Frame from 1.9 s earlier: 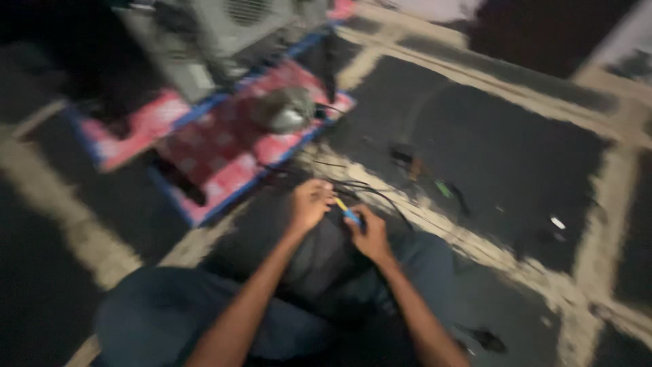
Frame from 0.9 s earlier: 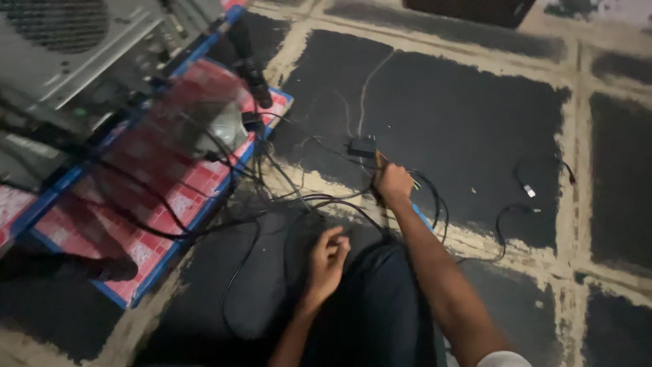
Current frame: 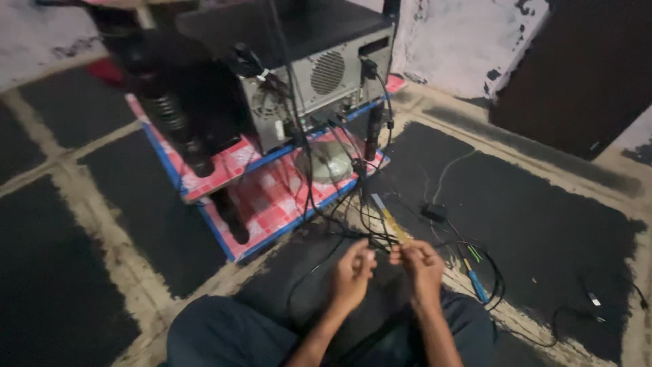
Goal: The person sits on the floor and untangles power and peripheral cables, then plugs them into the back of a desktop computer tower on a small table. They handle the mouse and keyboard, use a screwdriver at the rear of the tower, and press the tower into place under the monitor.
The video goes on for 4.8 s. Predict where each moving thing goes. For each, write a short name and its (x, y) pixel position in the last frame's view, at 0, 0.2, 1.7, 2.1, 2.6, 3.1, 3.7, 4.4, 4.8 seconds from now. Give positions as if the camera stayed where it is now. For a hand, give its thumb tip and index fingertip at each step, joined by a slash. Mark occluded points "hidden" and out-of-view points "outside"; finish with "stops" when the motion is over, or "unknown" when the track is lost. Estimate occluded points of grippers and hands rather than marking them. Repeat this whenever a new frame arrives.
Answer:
translucent yellow screwdriver: (394, 226) (363, 233) (355, 151) (355, 149) stops
left hand: (370, 253)/(370, 243) (351, 218)/(351, 211) (344, 133)/(345, 139) stops
right hand: (409, 247)/(405, 242) (373, 244)/(370, 236) (362, 163)/(366, 157) (363, 161)/(368, 153) (360, 159)/(366, 151) (359, 158)/(366, 147) (364, 154)/(362, 157) (362, 156)/(367, 146) (361, 155)/(378, 138)

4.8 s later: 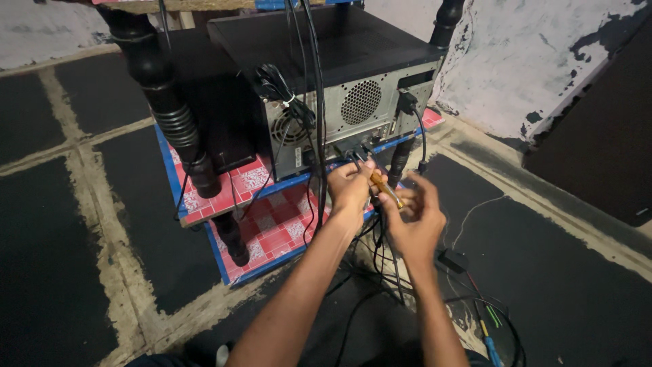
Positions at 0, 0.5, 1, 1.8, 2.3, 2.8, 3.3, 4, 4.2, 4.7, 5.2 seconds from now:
right hand: (387, 196)/(408, 179) (390, 197)/(393, 192) (389, 196)/(396, 195) (390, 197)/(396, 192) (391, 195)/(398, 192) (390, 196)/(397, 190) (391, 196)/(398, 190) (389, 201)/(405, 186) (402, 189)/(394, 193) (404, 193)/(410, 185) (396, 200)/(410, 184)

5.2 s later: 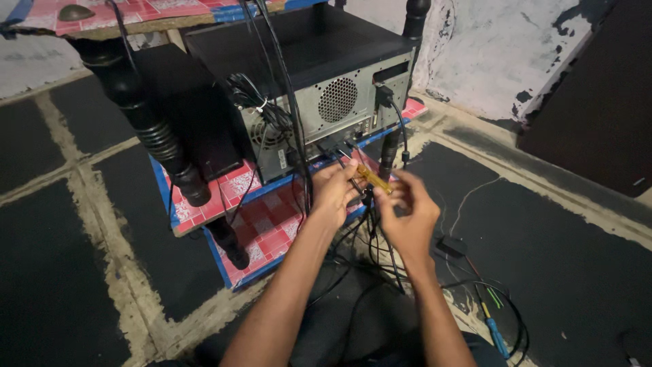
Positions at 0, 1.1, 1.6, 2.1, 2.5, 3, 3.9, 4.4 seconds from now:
right hand: (382, 191)/(394, 175) (380, 193)/(389, 179) (385, 190)/(391, 177) (380, 195)/(382, 186) stops

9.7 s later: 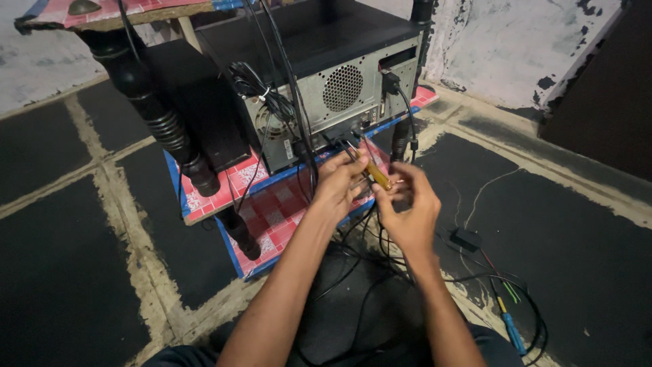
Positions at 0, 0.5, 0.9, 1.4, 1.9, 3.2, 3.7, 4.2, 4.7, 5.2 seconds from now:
translucent yellow screwdriver: (376, 173) (374, 175) (372, 172) (360, 176) (359, 176) (360, 175) (353, 174) (358, 174) (361, 172) (363, 176)
left hand: (366, 159)/(366, 153) (364, 160)/(365, 155) (363, 164)/(365, 157) (349, 169)/(353, 165) (348, 173)/(353, 164) (349, 161)/(353, 162) (349, 160)/(355, 165) (352, 161)/(356, 167) (349, 160)/(356, 162) (352, 162)/(360, 163)
right hand: (379, 187)/(393, 170) (379, 188)/(385, 178) (380, 184)/(387, 180) (370, 189)/(377, 185) (366, 193)/(373, 183) (363, 190)/(372, 179) (359, 195)/(360, 186) (370, 183)/(367, 180) (373, 182)/(380, 174) (369, 190)/(378, 176)

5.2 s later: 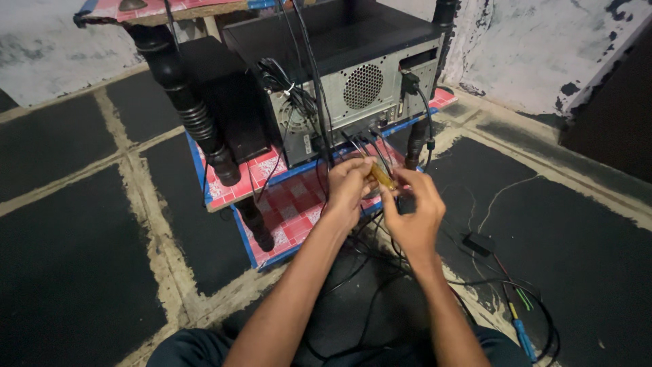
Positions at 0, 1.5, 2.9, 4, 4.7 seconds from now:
right hand: (386, 188)/(395, 175) (393, 184)/(396, 176) (384, 192)/(385, 178) stops

